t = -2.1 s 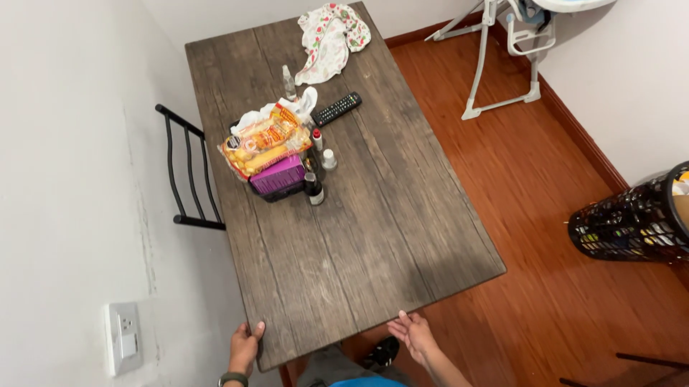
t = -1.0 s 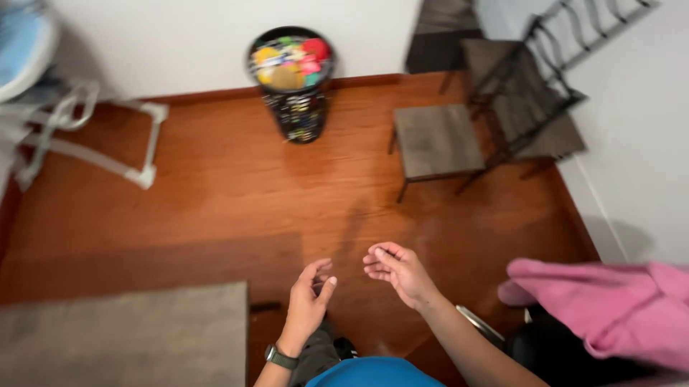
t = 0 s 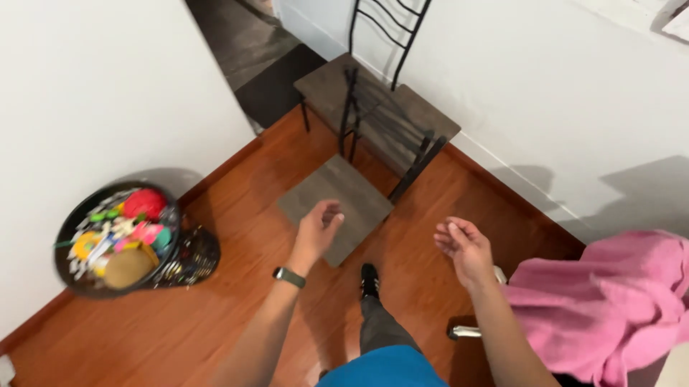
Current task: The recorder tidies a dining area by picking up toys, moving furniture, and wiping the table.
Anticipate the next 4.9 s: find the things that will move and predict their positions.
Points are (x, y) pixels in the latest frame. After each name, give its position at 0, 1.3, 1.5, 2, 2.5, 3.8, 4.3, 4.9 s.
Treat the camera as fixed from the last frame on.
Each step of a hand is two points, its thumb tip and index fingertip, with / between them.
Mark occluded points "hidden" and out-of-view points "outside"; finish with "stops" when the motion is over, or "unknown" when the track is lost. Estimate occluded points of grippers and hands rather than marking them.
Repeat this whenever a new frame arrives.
black metal chair with wooden seat: (357, 191) (377, 149) (375, 163) (394, 196) (395, 287) outside outside outside
left hand: (342, 218)/(338, 207) (394, 112)/(391, 113) (397, 121)/(386, 127) (417, 144)/(403, 144) (415, 242)/(404, 235) outside outside outside
right hand: (455, 230)/(450, 224) (444, 209)/(448, 211) (438, 224)/(438, 228) (436, 259)/(436, 266) outside outside outside outside

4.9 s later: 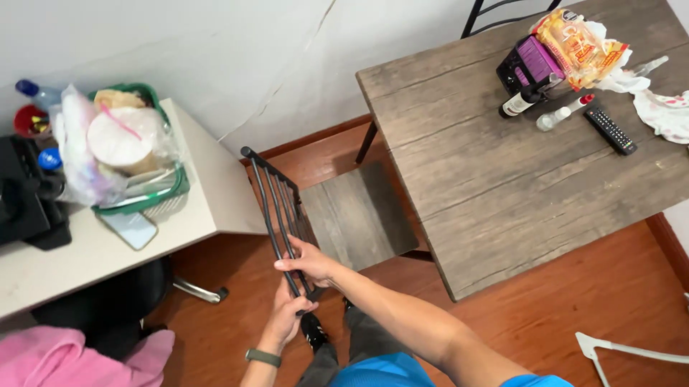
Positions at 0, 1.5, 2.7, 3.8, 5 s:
black metal chair with wooden seat: (332, 220) (370, 201) stops
left hand: (306, 301)/(297, 262) (339, 287)/(310, 262) outside outside outside
right hand: (277, 264)/(277, 250) (345, 231)/(350, 206) outside outside outside

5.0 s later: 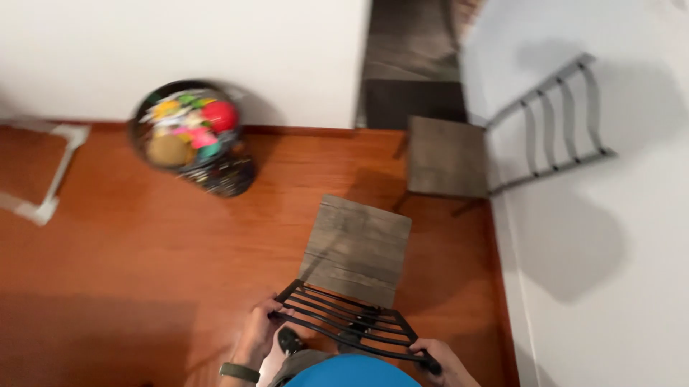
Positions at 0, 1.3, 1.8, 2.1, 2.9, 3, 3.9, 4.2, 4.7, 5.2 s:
black metal chair with wooden seat: (353, 269) (18, 325) outside outside outside outside outside outside outside outside
left hand: (276, 304)/(280, 294) outside outside outside outside outside outside outside outside outside
right hand: (416, 344)/(424, 346) (146, 266)/(148, 267) (66, 249)/(67, 248) (8, 254)/(10, 254) outside outside outside outside outside outside

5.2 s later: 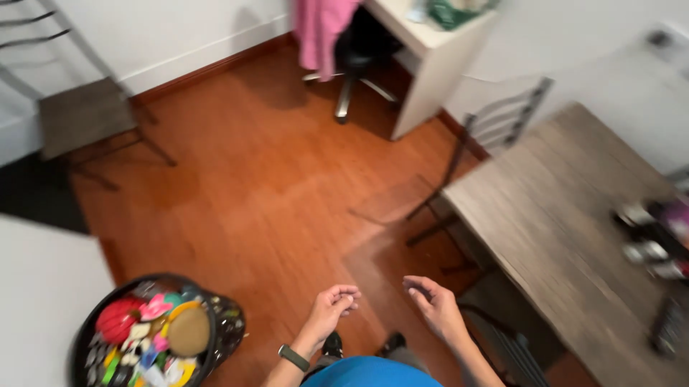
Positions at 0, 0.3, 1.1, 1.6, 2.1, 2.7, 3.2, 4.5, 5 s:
black metal chair with wooden seat: (81, 108) (81, 108) (81, 108) (81, 108) (81, 108) outside outside outside (102, 136)
left hand: (349, 297)/(357, 290) (270, 270)/(277, 263) (31, 190)/(39, 184) outside outside outside outside (18, 178)/(3, 172) (164, 112)/(148, 106)
right hand: (412, 291)/(407, 280) (348, 238)/(343, 232) (54, 135)/(42, 133) outside outside outside outside outside outside

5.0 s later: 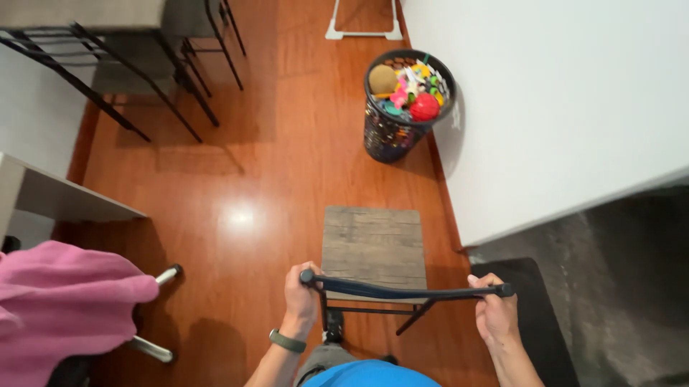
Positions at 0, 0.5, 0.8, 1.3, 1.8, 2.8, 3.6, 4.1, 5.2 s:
black metal chair with wooden seat: (375, 263) (309, 228) (305, 180) (316, 88) (314, 34) outside outside outside outside
left hand: (303, 264)/(316, 281) (223, 250)/(241, 259) (223, 203)/(242, 209) (247, 95)/(263, 99) (248, 14)/(263, 21) outside outside outside outside
right hand: (475, 280)/(482, 293) (395, 216)/(403, 222) (381, 145)/(389, 149) (387, 42)/(394, 38) outside outside outside outside outside

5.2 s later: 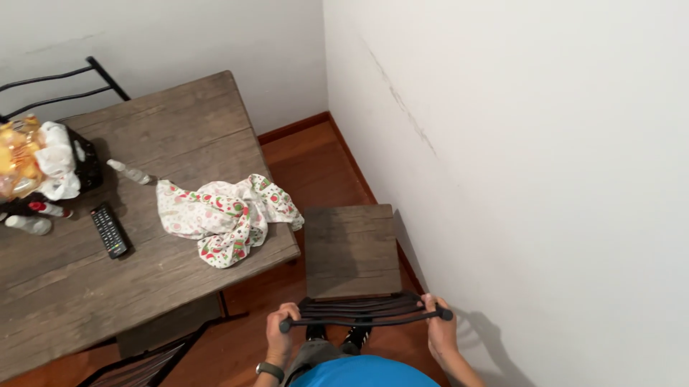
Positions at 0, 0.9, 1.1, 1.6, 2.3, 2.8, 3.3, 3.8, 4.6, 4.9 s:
black metal chair with wooden seat: (353, 269) (345, 229) (339, 219) (313, 188) (290, 137) (246, 131) stops
white cloth with red and green print: (228, 217) (228, 217) (228, 217) (228, 217) (228, 217) (206, 213) (233, 152) (214, 94) (227, 145) (233, 207)
left hand: (282, 312)/(292, 321) (312, 286)/(315, 293) (328, 275)/(324, 279) (348, 256)/(339, 260) (333, 176)/(327, 180) (210, 226)/(178, 232) (211, 228)/(179, 223) (221, 246)/(178, 244) (202, 248)/(167, 233) (151, 277)/(131, 269)
right hand: (429, 294)/(420, 299) (416, 238)/(419, 234) (391, 227)/(402, 209) (369, 181)/(367, 166) (290, 108)/(282, 104) (223, 119)/(216, 104) (233, 168)/(227, 143) (206, 113)/(193, 77) (231, 167)/(208, 149) (229, 221)/(207, 204)

